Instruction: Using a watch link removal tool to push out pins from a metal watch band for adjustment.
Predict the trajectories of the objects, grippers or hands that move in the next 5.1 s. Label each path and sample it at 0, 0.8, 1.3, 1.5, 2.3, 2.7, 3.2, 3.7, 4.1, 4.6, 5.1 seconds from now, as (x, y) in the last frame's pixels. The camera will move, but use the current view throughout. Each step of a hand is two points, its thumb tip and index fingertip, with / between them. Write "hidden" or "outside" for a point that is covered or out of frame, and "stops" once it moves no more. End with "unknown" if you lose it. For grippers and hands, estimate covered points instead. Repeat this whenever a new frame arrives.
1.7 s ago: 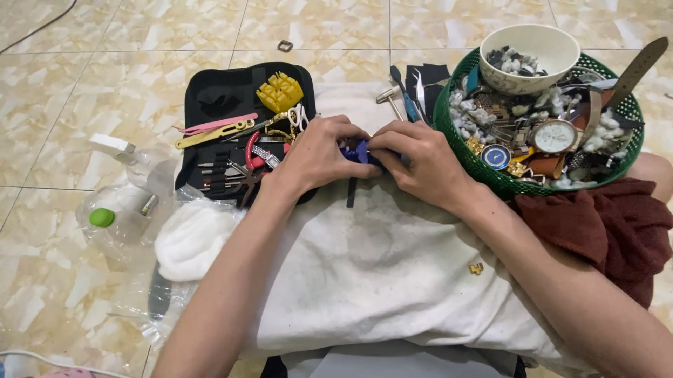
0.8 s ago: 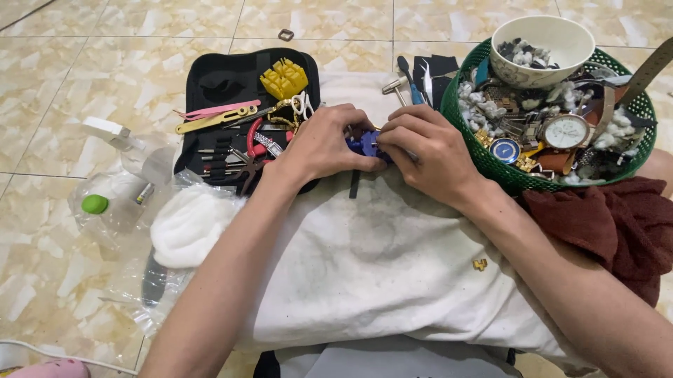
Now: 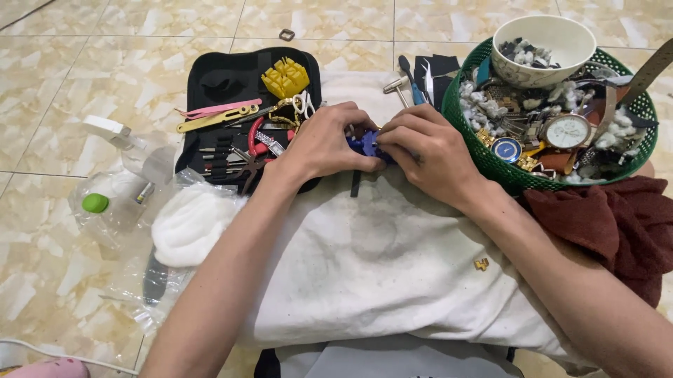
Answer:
small gold watch link: (482, 264) (482, 264) (482, 264) (482, 264) (482, 264) (482, 264) (482, 264) (482, 264) (482, 264) (423, 182) (384, 127)
gold watch band piece with buckle: (375, 145) hidden hidden hidden hidden hidden (379, 144) (382, 143) (388, 139) stops
left hand: (380, 165)/(374, 131) (379, 166)/(375, 133) (382, 167)/(373, 133) (383, 166)/(374, 132) (423, 194)/(410, 190) (439, 302)/(480, 262) (435, 323)/(474, 243) (422, 227)/(429, 205) (420, 204)/(423, 194) (486, 279)/(485, 265) (380, 120)/(383, 109)
right hand: (382, 140)/(378, 140) (380, 140)/(381, 141) (380, 144)/(383, 146) (380, 141)/(380, 145) (381, 140)/(382, 139) (383, 145)/(384, 142) (386, 146)/(383, 141) (388, 131)/(380, 133) (413, 111)/(398, 113) (408, 112)/(397, 114) (409, 117)/(401, 121)

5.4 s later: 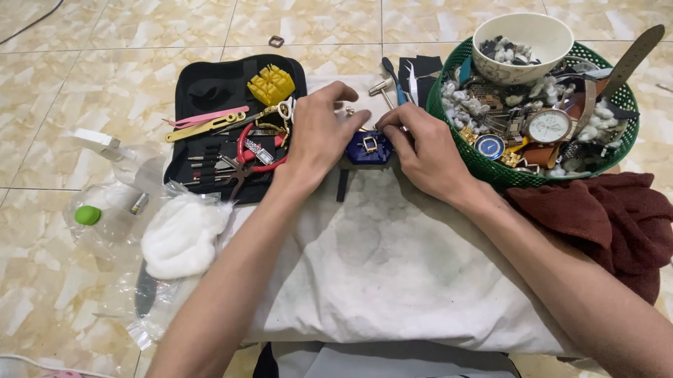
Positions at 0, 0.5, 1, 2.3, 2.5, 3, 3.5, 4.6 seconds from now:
left hand: (366, 117)/(356, 101) (370, 162)/(359, 128) (370, 167)/(360, 133) stops
right hand: (393, 125)/(385, 129) (371, 142)/(375, 145) (368, 144)/(371, 145) (364, 153)/(362, 147) (366, 155)/(361, 146) (372, 134)/(364, 140) (375, 139)/(372, 142) (381, 137)/(376, 139)

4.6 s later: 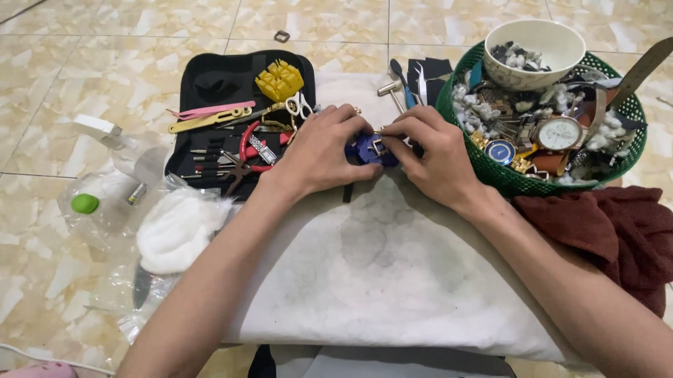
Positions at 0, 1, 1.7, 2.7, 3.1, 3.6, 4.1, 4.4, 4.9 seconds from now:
right hand: (390, 135)/(385, 137) (383, 139)/(379, 142) (374, 155)/(376, 159) (379, 150)/(377, 155) (378, 153)/(376, 157) (379, 155)/(377, 158) (392, 140)/(389, 143) (388, 152)/(388, 155) (388, 152)/(387, 155)

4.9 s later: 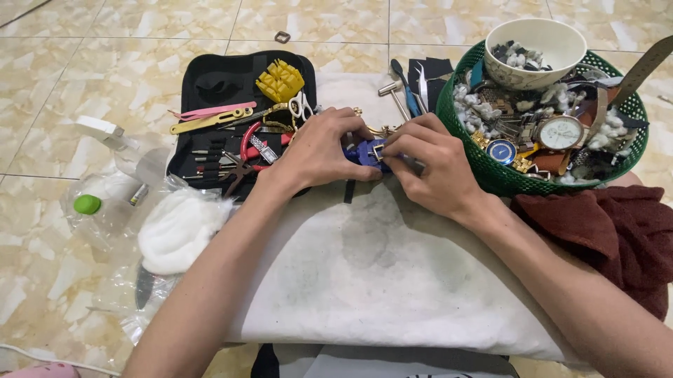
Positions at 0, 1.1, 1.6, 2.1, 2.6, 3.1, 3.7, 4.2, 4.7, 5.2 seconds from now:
left hand: (376, 173)/(370, 140) (375, 173)/(368, 140) (376, 174)/(369, 140) (375, 174)/(369, 140) (375, 175)/(367, 142) (376, 171)/(362, 142) (378, 174)/(363, 141) (361, 173)/(349, 134) (344, 168)/(342, 153) (341, 164)/(338, 149)
right hand: (386, 152)/(385, 155) (381, 153)/(377, 158) (380, 153)/(374, 158) (379, 151)/(376, 155) (389, 143)/(385, 146) (386, 152)/(381, 156) (404, 131)/(396, 133) (390, 162)/(377, 124) (377, 164)/(374, 126) (379, 161)/(370, 131)

